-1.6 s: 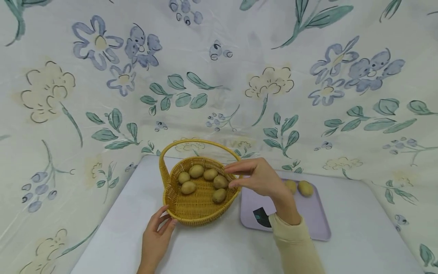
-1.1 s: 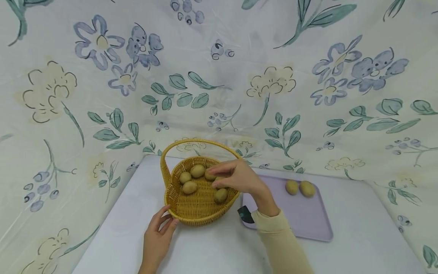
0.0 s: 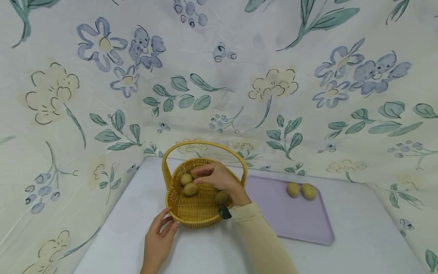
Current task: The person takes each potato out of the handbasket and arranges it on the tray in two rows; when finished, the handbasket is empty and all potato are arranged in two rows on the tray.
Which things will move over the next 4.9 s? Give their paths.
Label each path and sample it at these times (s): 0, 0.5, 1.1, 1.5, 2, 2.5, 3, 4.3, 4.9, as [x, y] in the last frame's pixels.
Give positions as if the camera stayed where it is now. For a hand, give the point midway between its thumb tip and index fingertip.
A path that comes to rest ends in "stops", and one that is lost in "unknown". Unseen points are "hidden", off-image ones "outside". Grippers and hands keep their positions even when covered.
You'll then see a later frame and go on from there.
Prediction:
right hand: [188, 177] [184, 176] [185, 180] [186, 182] [185, 186] [187, 187] [187, 188] [184, 188] [182, 183]

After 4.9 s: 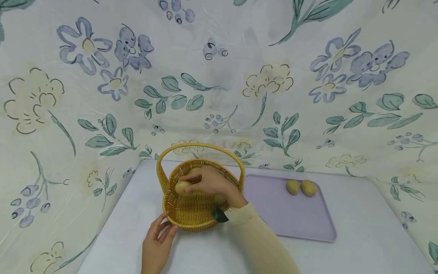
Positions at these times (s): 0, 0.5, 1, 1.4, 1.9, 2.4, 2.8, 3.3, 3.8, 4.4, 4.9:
yellow-brown potato: [183, 188] [192, 187] [213, 185] [239, 182] [257, 181] [269, 175] [275, 172] [279, 172] [281, 179] [281, 183] [279, 184]
right hand: [178, 186] [188, 186] [210, 183] [237, 181] [256, 181] [268, 175] [274, 173] [277, 171] [278, 177] [278, 181] [278, 182]

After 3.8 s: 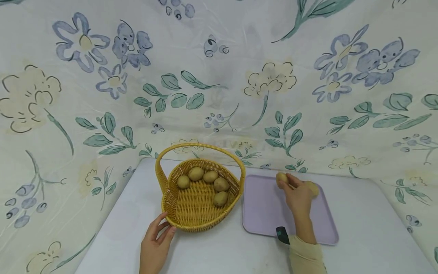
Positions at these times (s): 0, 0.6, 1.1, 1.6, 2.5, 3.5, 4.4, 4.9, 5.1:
yellow-brown potato: [220, 199] [220, 199] [220, 199] [220, 199] [220, 199] [220, 199] [218, 201] [197, 217] [197, 217]
right hand: [279, 178] [279, 182] [279, 183] [279, 181] [251, 191] [199, 200] [203, 199] [196, 194] [195, 199]

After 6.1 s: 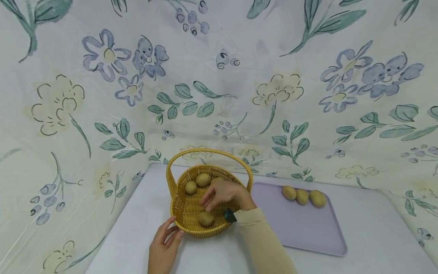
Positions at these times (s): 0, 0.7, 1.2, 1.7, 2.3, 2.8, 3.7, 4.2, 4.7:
yellow-brown potato: [206, 218] [206, 218] [207, 217] [207, 219] [207, 218] [206, 218] [207, 206] [224, 209] [249, 213]
right hand: [198, 208] [196, 213] [198, 215] [198, 217] [198, 217] [197, 216] [201, 204] [218, 207] [243, 211]

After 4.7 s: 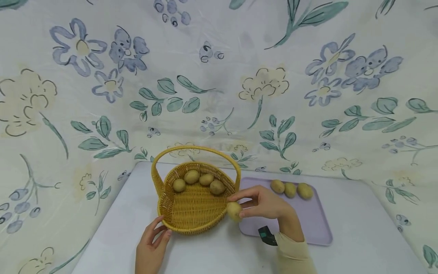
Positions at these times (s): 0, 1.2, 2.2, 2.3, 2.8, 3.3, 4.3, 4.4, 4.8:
yellow-brown potato: [235, 211] [258, 194] [261, 189] stops
right hand: [230, 208] [254, 190] [256, 185] [257, 185] [259, 184] [259, 181] [258, 176] [257, 176] [252, 179]

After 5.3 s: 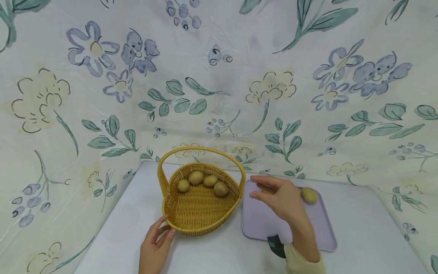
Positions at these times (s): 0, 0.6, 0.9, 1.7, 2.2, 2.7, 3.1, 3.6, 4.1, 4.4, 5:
darker brown potato: [221, 189] [221, 189] [221, 189] [221, 189] [220, 189] [220, 191] [213, 202] [217, 203] stops
right hand: [246, 187] [213, 186] [207, 180] [207, 176] [208, 174] [207, 179] [203, 181] [203, 192] [206, 197] stops

